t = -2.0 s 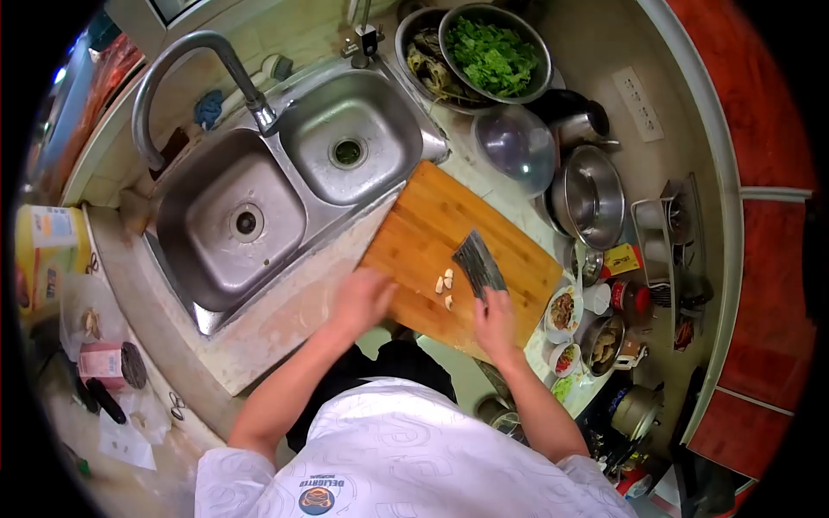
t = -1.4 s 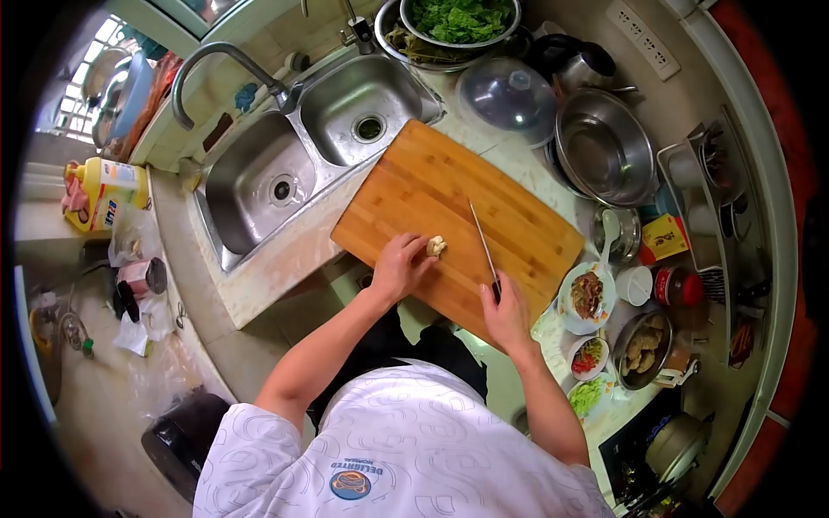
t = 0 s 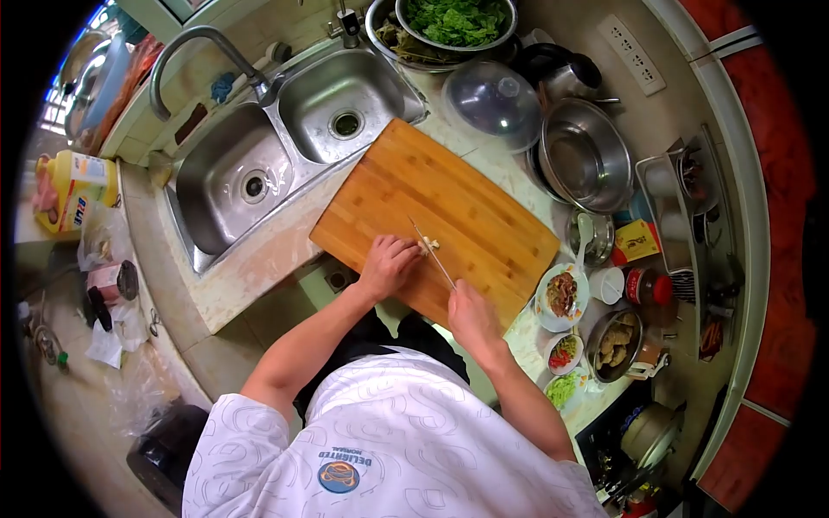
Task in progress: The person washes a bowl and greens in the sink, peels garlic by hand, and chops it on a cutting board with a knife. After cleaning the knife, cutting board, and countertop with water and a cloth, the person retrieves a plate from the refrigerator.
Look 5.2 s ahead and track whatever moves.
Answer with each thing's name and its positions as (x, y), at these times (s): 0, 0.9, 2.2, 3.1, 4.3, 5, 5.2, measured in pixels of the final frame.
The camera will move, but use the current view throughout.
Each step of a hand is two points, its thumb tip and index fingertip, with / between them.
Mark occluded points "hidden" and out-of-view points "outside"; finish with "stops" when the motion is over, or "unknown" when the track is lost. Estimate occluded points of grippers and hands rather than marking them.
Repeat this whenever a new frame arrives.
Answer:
steel cleaver with dark handle: (435, 256) (436, 263) (427, 273) (450, 292) (459, 279) (446, 286) (505, 316)
peeled garlic cloves: (427, 245) (427, 246) (564, 301) stops
left hand: (411, 259)/(417, 250) (406, 264)/(409, 257) (404, 267)/(407, 260) (437, 257)/(440, 210) (444, 240)/(440, 216) (452, 245)/(460, 225) (518, 281)/(536, 269)
right hand: (454, 293)/(460, 294) (453, 295)/(459, 296) (445, 300)/(451, 303) (458, 316)/(470, 295) (467, 297)/(460, 315) (447, 304)/(441, 321) (494, 329)/(481, 343)

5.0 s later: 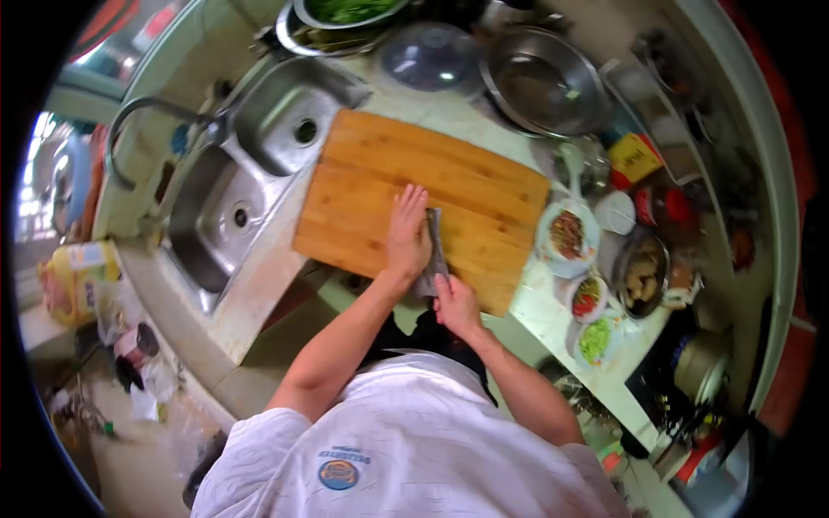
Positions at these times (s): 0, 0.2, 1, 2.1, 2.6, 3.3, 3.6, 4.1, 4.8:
steel cleaver with dark handle: (434, 259) (517, 276) (617, 306) (553, 284) (606, 304) (555, 281) (404, 235) (129, 222) (76, 252)
left hand: (425, 215)/(427, 192) (507, 233)/(522, 215) (595, 237)/(605, 230) (393, 249)/(389, 244) (523, 264)/(523, 259) (384, 221)/(383, 191) (215, 165)/(208, 155) (156, 174)/(161, 173) (160, 254)/(164, 252)
right hand: (440, 277)/(440, 296) (496, 291)/(487, 309) (591, 323)/(578, 334) (544, 313)/(535, 326) (583, 329)/(571, 342) (566, 298)/(557, 311) (483, 264)/(480, 281) (249, 197)/(256, 207) (156, 204)/(155, 203)

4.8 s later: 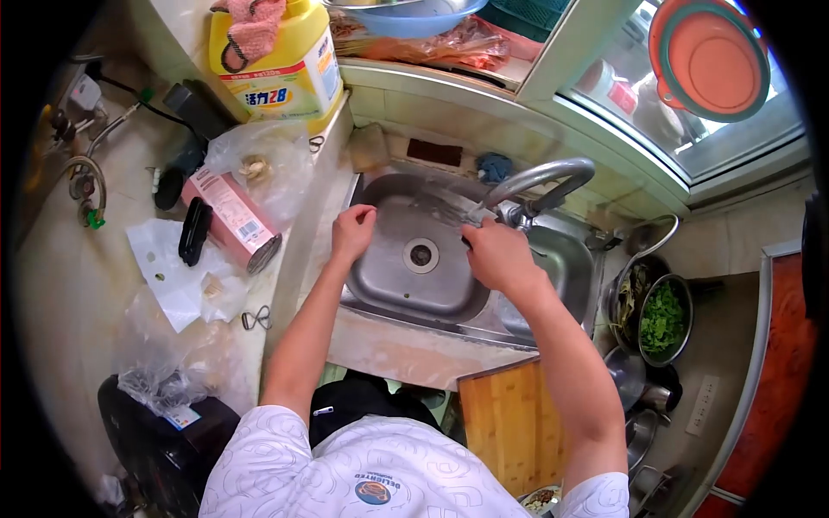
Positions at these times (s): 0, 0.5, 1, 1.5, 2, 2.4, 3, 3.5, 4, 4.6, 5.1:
steel cleaver with dark handle: (456, 211) (515, 323) (513, 390) (515, 387) (516, 383) stops
blue cloth: (494, 166) (498, 169) (459, 225) (448, 239) (459, 222) (467, 208) (464, 221) (462, 231) (451, 252) (438, 276) (460, 293)
left hand: (374, 211)/(373, 209) (491, 176)/(491, 162) (446, 208)/(455, 214) (441, 229)/(444, 231) (460, 202)/(469, 207) (476, 222)/(478, 209) (443, 215)/(449, 230) (455, 256)/(470, 237) (447, 253)/(440, 265) (434, 264)/(449, 281) (454, 275)/(448, 282)
right hand: (476, 248)/(473, 239) (522, 373)/(526, 353) (498, 427)/(513, 413) (476, 225)/(462, 224) (485, 201)/(472, 206) (475, 210)/(460, 212) (444, 223)/(446, 228) (458, 229)/(456, 237) (446, 258)/(447, 267) (532, 233)/(523, 246) (487, 312)/(489, 297)

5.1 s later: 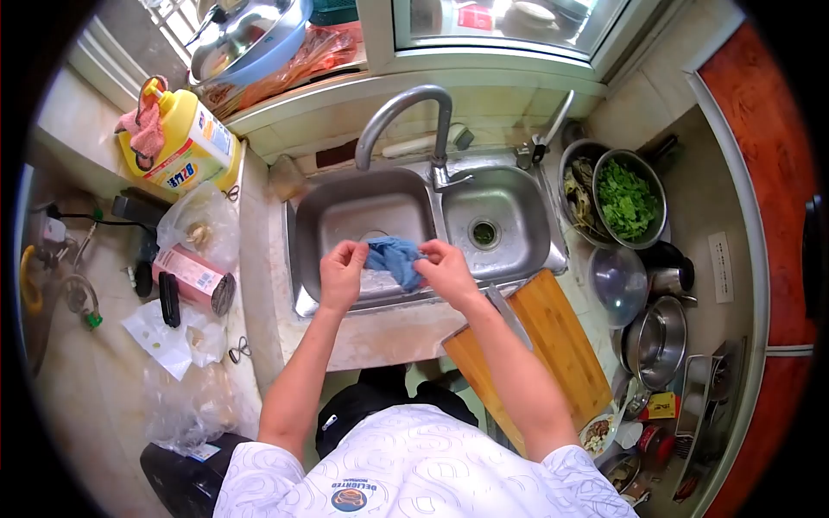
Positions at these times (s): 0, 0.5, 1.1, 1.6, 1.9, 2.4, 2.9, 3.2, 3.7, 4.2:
steel cleaver with dark handle: (508, 317) (508, 317) (504, 326) (455, 275) (454, 298) (453, 284) (525, 294) (525, 318) (569, 361) (681, 485)
blue cloth: (392, 259) (357, 271) (385, 276) (424, 310) (405, 281) (406, 293) (371, 241) (306, 174) (410, 91) (399, 129)
left hand: (364, 243)/(366, 252) (367, 272)/(356, 260) (401, 261)/(411, 252) (437, 294)/(447, 284) (390, 262)/(411, 251) (418, 277)/(434, 258) (344, 235)/(365, 214) (286, 176)/(317, 164) (415, 128)/(446, 93) (433, 172)/(443, 129)
right hand: (415, 264)/(414, 251) (405, 276)/(409, 267) (496, 370)/(508, 363) (471, 347)/(485, 338) (472, 369)/(486, 362) (490, 341)/(475, 356) (544, 359)/(535, 367) (525, 388)/(530, 387) (557, 419)/(562, 425) (664, 498)/(662, 505)

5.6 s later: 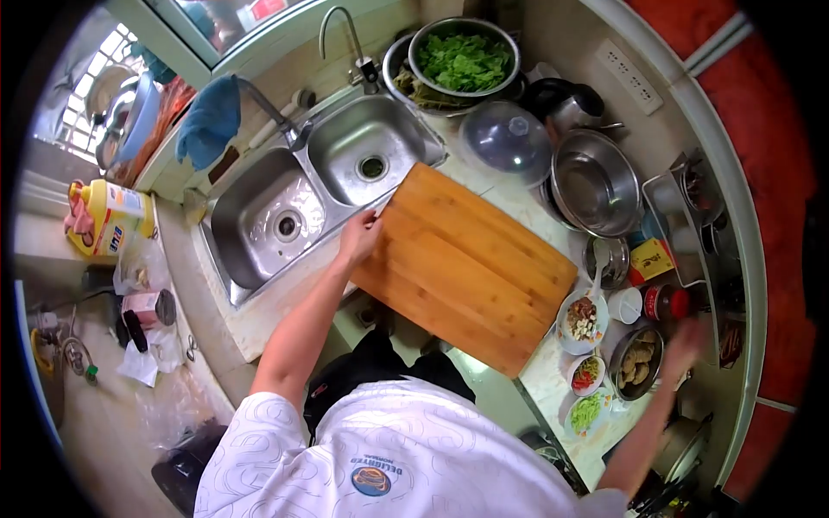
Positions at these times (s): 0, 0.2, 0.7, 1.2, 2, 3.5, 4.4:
wooden cutting board: (460, 268) (461, 268) (442, 257) (367, 254) (322, 224) (324, 221) (322, 217)
blue cloth: (210, 120) (210, 120) (210, 120) (210, 120) (218, 95) (231, 103) (231, 103)
curved steel faucet spout: (242, 85) (242, 85) (242, 85) (242, 85) (217, 102) (222, 117) (222, 117)
left hand: (380, 219)/(373, 211) (388, 191)/(382, 187) (386, 169)/(381, 173) (268, 213)/(271, 224) (201, 134)/(190, 111) (293, 162)/(291, 154) (313, 184)/(308, 163)
right hand: (674, 329)/(679, 329) (541, 356)/(537, 366) (482, 342)/(479, 353) (410, 302)/(414, 279) (315, 240)/(324, 227) (333, 202)/(326, 205) (304, 242)/(313, 224)

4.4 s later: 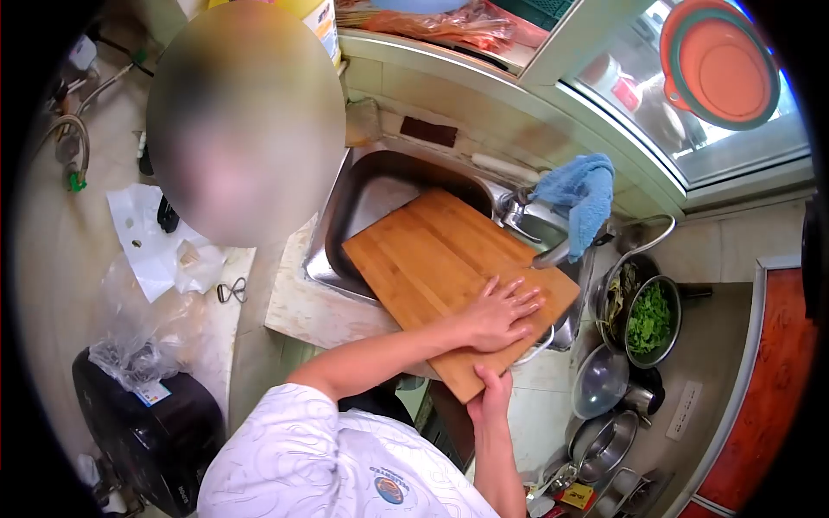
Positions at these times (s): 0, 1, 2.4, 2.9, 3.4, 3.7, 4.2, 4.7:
wooden cutting board: (456, 287) (482, 320) (481, 354) (474, 375) (582, 288) hidden (754, 76) (694, 160)
left hand: (522, 322)/(531, 292) (428, 236)/(419, 220) (448, 326)/(463, 307) (434, 250)/(421, 258) (320, 161)/(361, 152) (316, 63)/(381, 40) (490, 106)/(504, 101) (539, 162)/(536, 161)
right hand: (479, 368)/(486, 345) (505, 411)/(514, 384) (511, 455)/(517, 425) (514, 486)/(524, 455) outside/(648, 483) unknown

